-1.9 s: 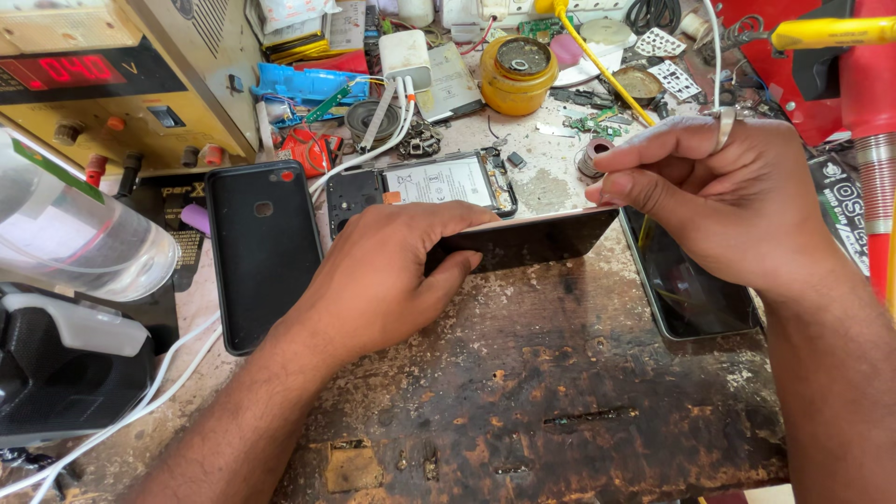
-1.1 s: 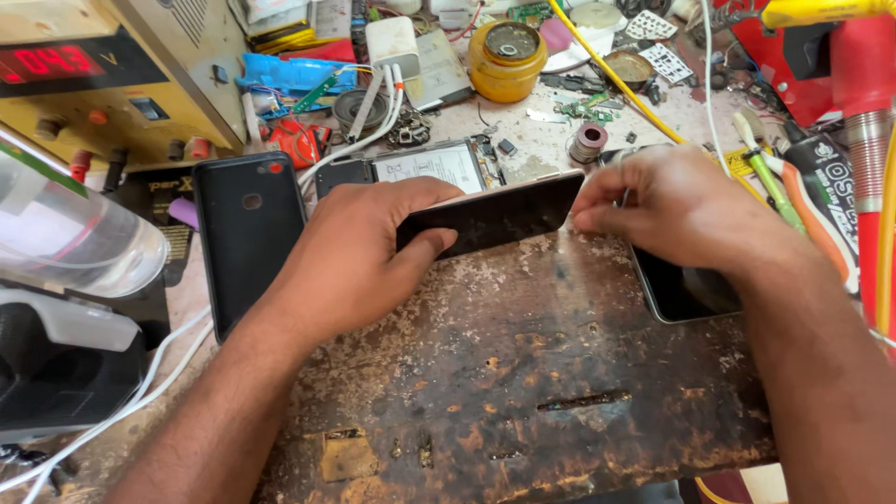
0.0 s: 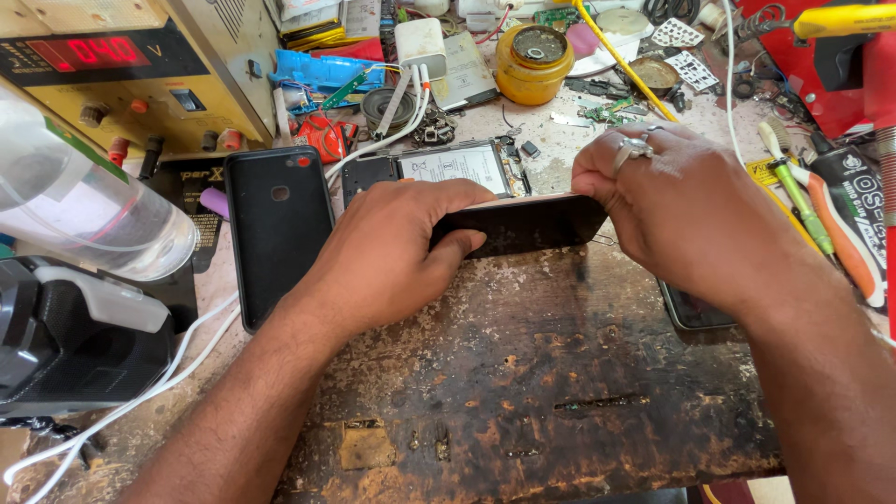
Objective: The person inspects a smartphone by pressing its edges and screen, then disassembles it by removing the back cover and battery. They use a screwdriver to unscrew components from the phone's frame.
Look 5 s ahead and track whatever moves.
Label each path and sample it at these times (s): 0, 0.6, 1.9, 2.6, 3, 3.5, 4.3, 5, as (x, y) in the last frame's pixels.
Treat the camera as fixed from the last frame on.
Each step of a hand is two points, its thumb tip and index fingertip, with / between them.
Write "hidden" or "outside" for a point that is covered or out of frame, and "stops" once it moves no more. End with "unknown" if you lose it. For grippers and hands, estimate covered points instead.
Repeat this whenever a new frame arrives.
smartphone with rose-gold frame: (510, 227) (510, 221) (512, 223) (507, 222) (503, 226) (500, 223) (560, 213) (583, 204)
left hand: (476, 240)/(490, 218) (469, 236)/(484, 209) (475, 237)/(492, 209) (474, 236)/(489, 206) (468, 240)/(483, 212) (464, 237)/(479, 209) (556, 217)/(548, 184) (570, 180)/(558, 174)
right hand: (590, 179)/(588, 169) (618, 217)/(631, 214) (615, 143)/(643, 130) (610, 154)/(626, 151) (597, 176)/(595, 160) (590, 178)/(589, 163) (584, 171)/(577, 155) (596, 164)/(597, 160)

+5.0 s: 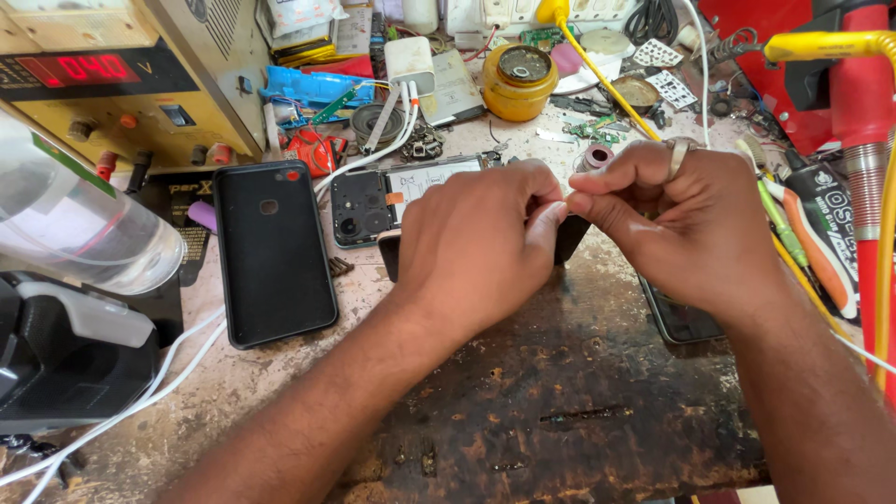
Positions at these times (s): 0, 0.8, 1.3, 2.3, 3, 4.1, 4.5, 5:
smartphone with rose-gold frame: (567, 238) (454, 263) (454, 264) (492, 256) (477, 239) (487, 247) (498, 255) (515, 265)
left hand: (554, 217)/(543, 210) (510, 238)/(503, 206) (504, 228)/(498, 211) (497, 277)/(466, 247) (480, 190)/(486, 205) (483, 215)/(482, 219) (496, 218)/(491, 224) (515, 228)/(500, 239)
right hand: (578, 200)/(579, 197) (565, 269)/(561, 235) (541, 258)/(532, 227) (561, 157)/(559, 156) (536, 237)/(515, 204) (544, 253)/(521, 187) (543, 250)/(537, 135) (561, 209)/(548, 154)

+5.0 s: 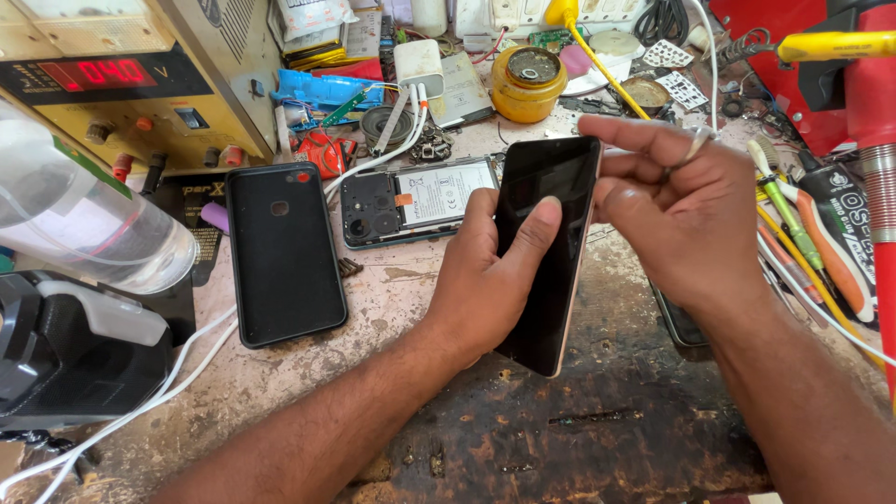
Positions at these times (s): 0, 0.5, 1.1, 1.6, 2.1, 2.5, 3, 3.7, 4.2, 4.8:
smartphone with rose-gold frame: (547, 252) (550, 256) (562, 250) (577, 257) (587, 253) (547, 184) (531, 201) (478, 157) (492, 171) (533, 213)
left hand: (551, 209)/(529, 225) (559, 214)/(529, 218) (626, 314)/(548, 197) (607, 340)/(548, 227) (592, 322)/(543, 192) (485, 135)/(460, 123) (491, 116)/(468, 115) (467, 96)/(461, 81) (475, 117)/(473, 89) (499, 155)/(512, 116)
right hand: (601, 189)/(587, 128) (618, 164)/(598, 133) (665, 198)/(625, 169) (664, 227)/(613, 153) (681, 217)/(621, 162) (666, 172)/(655, 105) (636, 188)/(629, 165) (544, 241)/(539, 233) (548, 245)/(554, 198) (573, 217)/(584, 101)

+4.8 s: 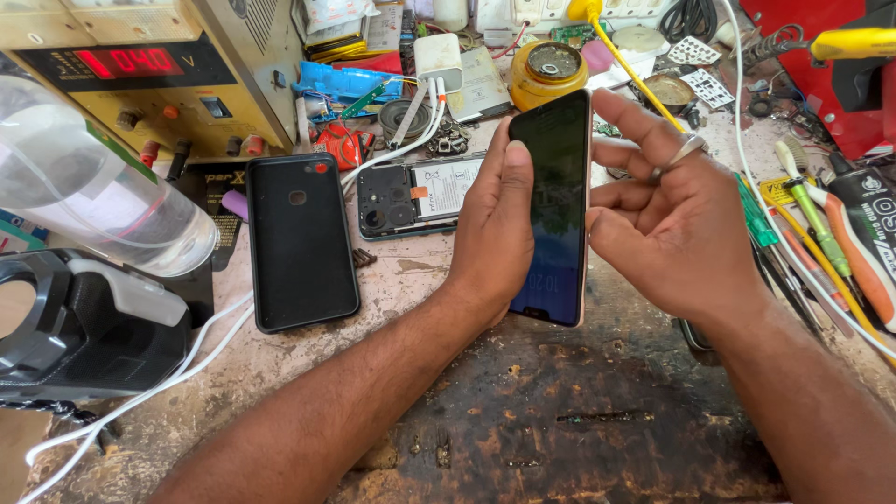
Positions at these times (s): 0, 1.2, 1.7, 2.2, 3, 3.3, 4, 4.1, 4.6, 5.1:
smartphone with rose-gold frame: (549, 210) (576, 236) (590, 221) (591, 229) (604, 256) (610, 187) (513, 174) (513, 176) (534, 188) (571, 148)
left hand: (517, 150)/(530, 112) (594, 186)/(564, 130) (643, 270)/(561, 113) (624, 296)/(566, 113) (631, 337)/(576, 113) (650, 275)/(589, 142) (493, 114)/(476, 137) (494, 110)/(480, 140) (542, 146)/(457, 133) (531, 149)/(465, 117)
right hand: (589, 215)/(605, 97) (649, 120)/(647, 114) (696, 146)/(676, 146) (700, 190)/(684, 178) (686, 205)/(623, 165) (733, 147)/(676, 92) (600, 254)/(587, 193) (600, 251)/(581, 204) (609, 237)/(599, 173) (693, 157)/(684, 64)

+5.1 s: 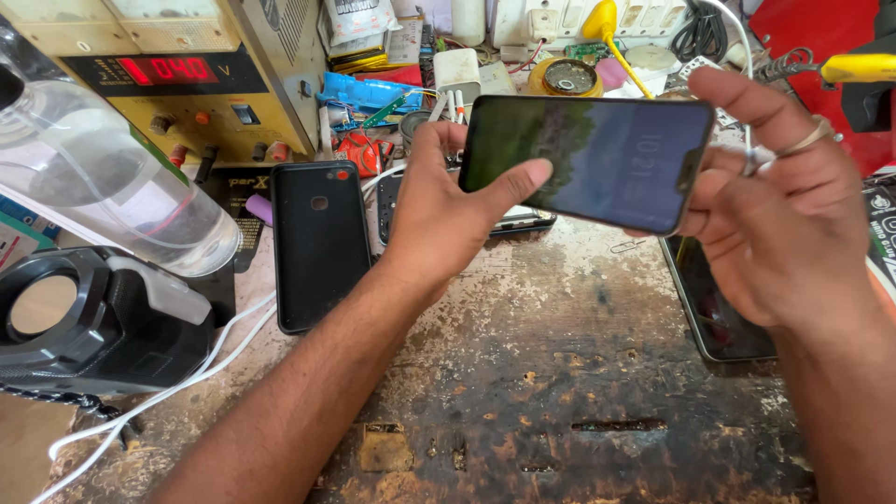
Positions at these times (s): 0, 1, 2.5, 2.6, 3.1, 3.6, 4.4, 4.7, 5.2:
smartphone with rose-gold frame: (584, 162) (630, 176) (624, 216) (626, 222) (627, 227) (610, 182) (535, 191) (526, 177) (524, 164)
left hand: (545, 162)/(480, 130) (624, 290)/(556, 210) (586, 305)/(559, 175) (580, 308)/(566, 176) (573, 307)/(583, 175) (590, 246)/(482, 114) (589, 218)/(464, 112) (588, 229)/(445, 102) (572, 199)/(469, 77)
right hand: (703, 173)/(695, 85) (735, 158)/(731, 95) (753, 208)/(766, 141) (754, 207)/(762, 140) (746, 206)/(707, 148) (757, 155)/(735, 142) (613, 249)/(658, 212) (605, 249)/(649, 217) (590, 268)/(611, 205)

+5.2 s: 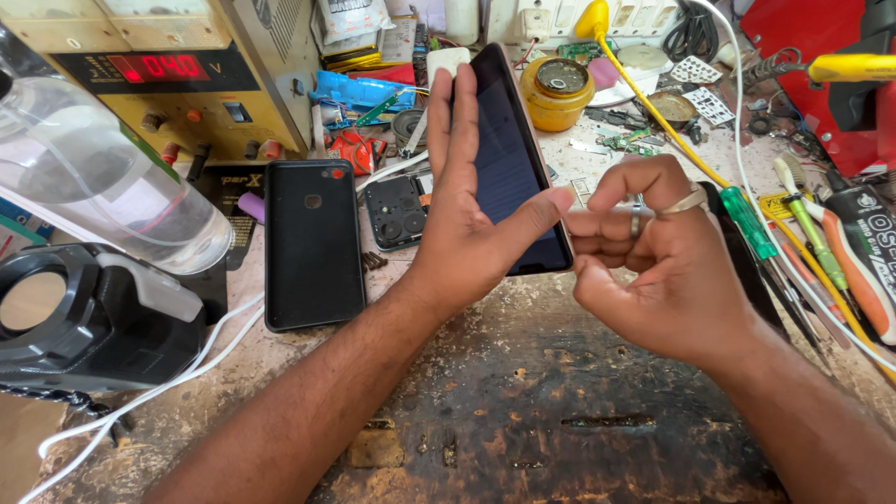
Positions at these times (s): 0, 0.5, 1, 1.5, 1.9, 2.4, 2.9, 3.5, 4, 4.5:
smartphone with rose-gold frame: (515, 165) (510, 162) (506, 163) (504, 161) (504, 158) (499, 160) (502, 172) (499, 179) (506, 173) (532, 173)
left hand: (562, 200)/(459, 79) (557, 188)/(447, 66) (550, 171)/(439, 84) (550, 173)/(430, 79) (549, 172)/(427, 78) (544, 162)/(420, 83) (529, 148)/(431, 122) (515, 147)/(442, 129) (538, 160)/(434, 116) (553, 182)/(484, 83)
right hand: (581, 268)/(601, 206) (585, 248)/(598, 189) (585, 250)/(607, 192) (586, 252)/(608, 197) (590, 251)/(609, 199) (582, 245)/(608, 191) (576, 237)/(607, 154) (569, 239)/(574, 166) (588, 221)/(577, 202) (581, 240)/(593, 157)

